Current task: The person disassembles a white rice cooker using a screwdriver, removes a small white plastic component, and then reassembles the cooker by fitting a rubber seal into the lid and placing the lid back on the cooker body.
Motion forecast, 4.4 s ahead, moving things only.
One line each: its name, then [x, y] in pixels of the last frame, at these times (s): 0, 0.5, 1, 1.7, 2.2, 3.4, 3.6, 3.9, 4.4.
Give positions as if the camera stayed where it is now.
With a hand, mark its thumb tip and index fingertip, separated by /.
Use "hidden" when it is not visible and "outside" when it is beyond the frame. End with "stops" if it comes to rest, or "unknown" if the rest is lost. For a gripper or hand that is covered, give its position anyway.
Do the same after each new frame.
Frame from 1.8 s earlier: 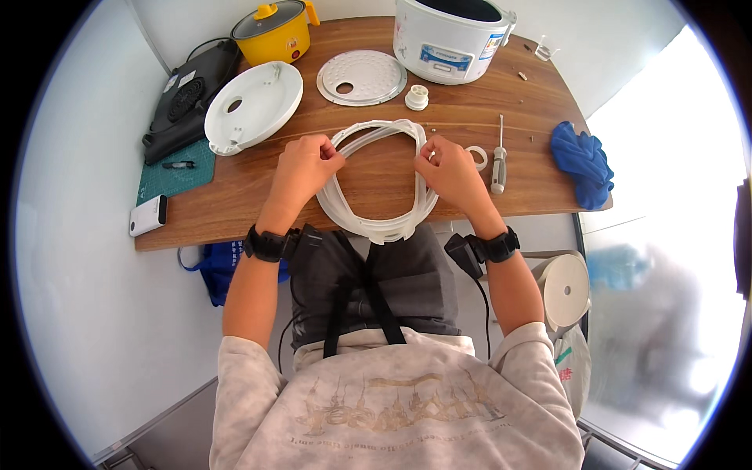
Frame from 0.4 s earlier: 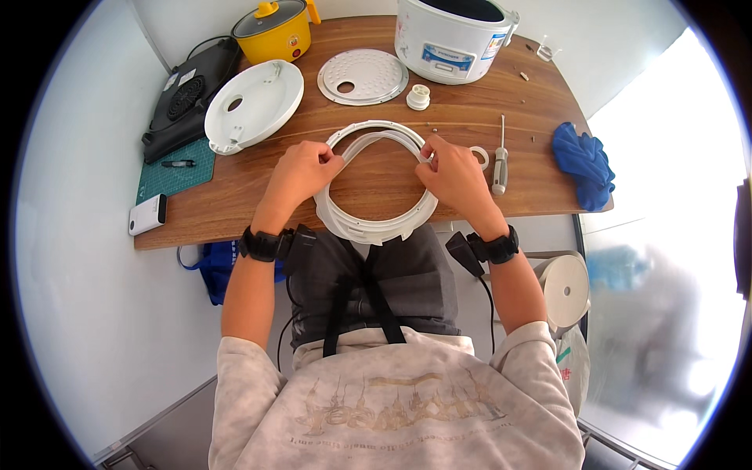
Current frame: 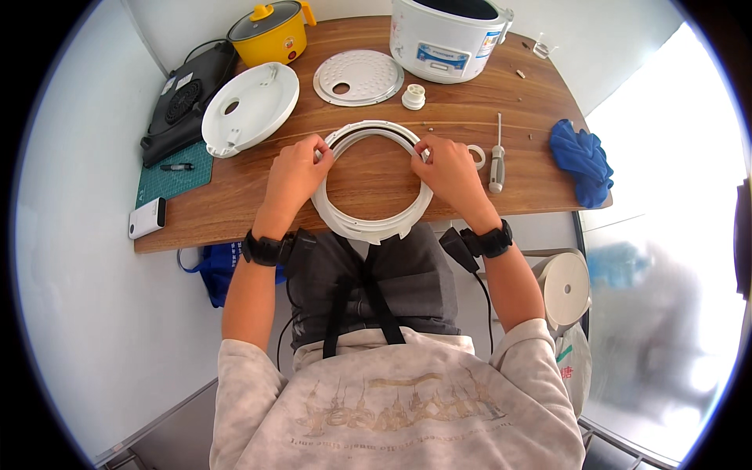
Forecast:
left hand: [331, 155]/[321, 153] [338, 149]/[329, 140] [340, 135]/[330, 135] [353, 131]/[336, 131] [350, 134]/[336, 132] [340, 136]/[328, 137] [339, 137]/[326, 139] [333, 145]/[318, 149] [333, 157]/[317, 167]
right hand: [417, 158]/[422, 156] [406, 143]/[413, 136] [395, 131]/[407, 130] [380, 128]/[402, 129] [399, 130]/[405, 129] [420, 154]/[419, 146] [415, 147]/[420, 144] [421, 154]/[436, 154] [410, 146]/[416, 147]

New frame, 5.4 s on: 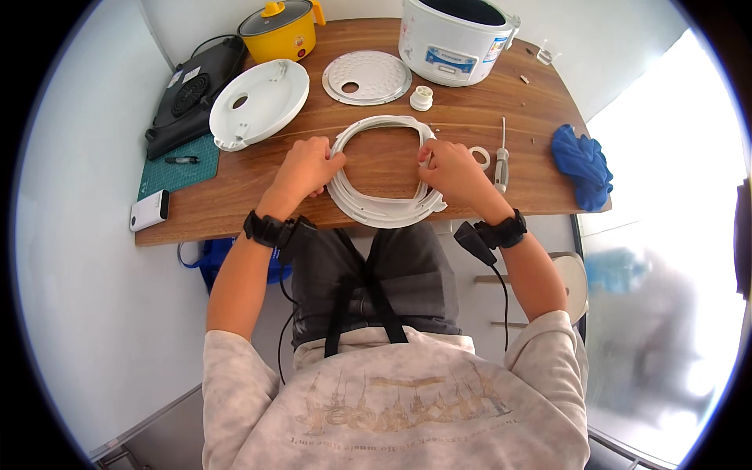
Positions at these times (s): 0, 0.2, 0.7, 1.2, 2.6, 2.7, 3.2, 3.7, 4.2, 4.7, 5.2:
white plastic lid ring with tabs: [384, 172] [382, 172] [388, 172] [387, 173] [389, 173] [390, 173] [388, 172] [389, 172] [388, 175] [391, 187] [378, 195]
translucent rubber seal: [383, 167] [381, 167] [387, 166] [386, 167] [388, 167] [389, 167] [387, 168] [388, 168] [388, 171] [390, 184] [378, 193]
left hand: [341, 158]/[323, 166] [340, 158]/[321, 166] [358, 172]/[340, 160] [360, 205]/[350, 190] [362, 204]/[348, 194] [362, 204]/[348, 194] [358, 205]/[351, 190] [345, 163]/[350, 151] [366, 136]/[368, 118] [359, 148]/[356, 141] [367, 154]/[356, 139]
right hand: [422, 171]/[425, 162] [421, 169]/[426, 161] [422, 144]/[428, 135] [419, 136]/[430, 142] [423, 134]/[427, 130] [423, 134]/[427, 129] [420, 132]/[423, 126] [430, 139]/[430, 132] [429, 141]/[426, 134] [422, 141]/[426, 133] [401, 157]/[402, 137]

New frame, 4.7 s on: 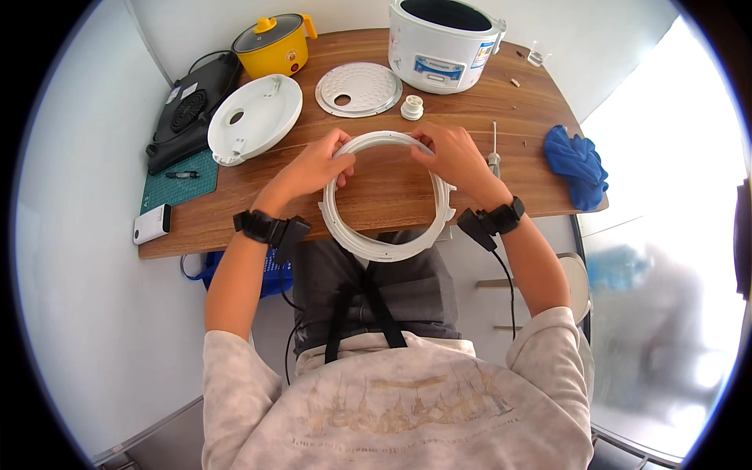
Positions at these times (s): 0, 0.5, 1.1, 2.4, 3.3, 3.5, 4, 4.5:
white plastic lid ring with tabs: [387, 195] [372, 203] [374, 207] [376, 217] [379, 221] stops
translucent rubber seal: [385, 193] [372, 202] [374, 206] [376, 215] [379, 218] stops
left hand: [354, 159]/[351, 151] [361, 164]/[350, 150] [348, 177]/[338, 152] [347, 179]/[347, 167] [343, 193]/[340, 168] [334, 204]/[336, 173] [335, 192]/[326, 185] [336, 197]/[329, 191]
right hand: [415, 149]/[419, 141] [394, 166]/[394, 146] [413, 178]/[414, 155] [407, 182]/[408, 165] stops

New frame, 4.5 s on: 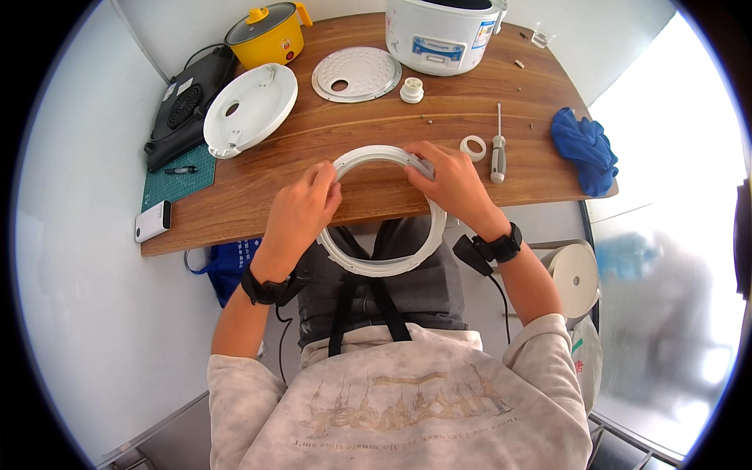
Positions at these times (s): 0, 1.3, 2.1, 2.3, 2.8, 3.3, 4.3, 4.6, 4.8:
white plastic lid ring with tabs: [381, 210] [378, 213] [376, 206] [375, 202] [376, 202] [376, 202] [374, 193] [363, 185] [358, 180]
translucent rubber seal: [381, 208] [378, 211] [376, 210] [374, 207] [376, 204] [376, 203] [374, 193] [363, 184] [358, 179]
left hand: [335, 185]/[327, 180] [360, 173]/[362, 150] [342, 168]/[337, 160] [338, 166]/[334, 159] [337, 164]/[333, 161] [339, 164]/[335, 162] [326, 173]/[323, 151] [310, 180]/[304, 156] [306, 176]/[299, 155]
right hand: [408, 171]/[408, 150] [396, 178]/[396, 152] [410, 178]/[420, 180] [417, 186]/[423, 177] [429, 194]/[428, 182] [420, 176]/[428, 179] [425, 171]/[428, 158] [405, 153]/[410, 139] [399, 147]/[406, 137]

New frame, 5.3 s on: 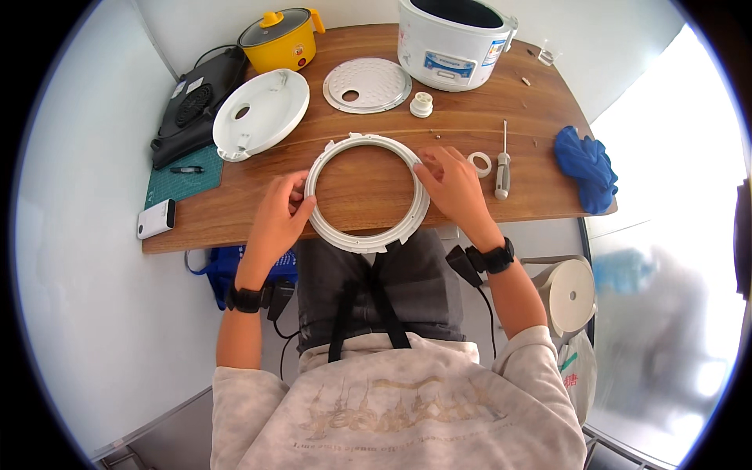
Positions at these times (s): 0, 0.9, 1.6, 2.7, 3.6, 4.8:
round dimpled metal lid plate: [367, 85] [368, 85] [360, 80] [369, 160] [363, 188] [363, 189]
left hand: [311, 197]/[307, 175] [346, 122]/[346, 104] [339, 120]/[336, 104] [297, 163]/[320, 175] [307, 197]/[308, 213] [310, 201]/[303, 193]
right hand: [417, 169]/[423, 156] [437, 186]/[438, 180] [437, 186]/[438, 182] [425, 161]/[428, 139] [412, 180]/[418, 165] [410, 180]/[419, 160]

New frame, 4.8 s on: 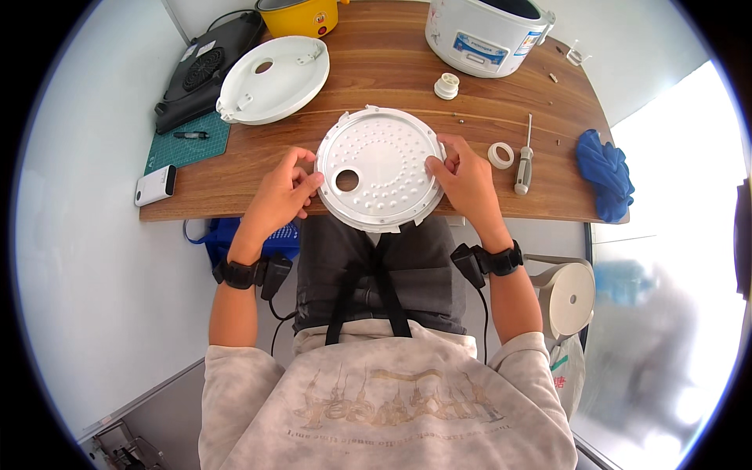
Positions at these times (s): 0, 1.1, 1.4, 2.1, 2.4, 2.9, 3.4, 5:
white plastic lid ring with tabs: [381, 169] [383, 177] [382, 181] [381, 177] [380, 177] [381, 178] [379, 178] [385, 191]
round dimpled metal lid plate: [380, 167] [383, 174] [383, 179] [381, 175] [380, 176] [381, 178] [379, 177] [385, 192]
right hand: [429, 163]/[440, 143] [446, 159]/[442, 149] [448, 160]/[443, 159] [438, 169]/[439, 150] [434, 174]/[438, 151] [433, 176]/[438, 150] [439, 167]/[437, 149] [444, 171]/[443, 160]

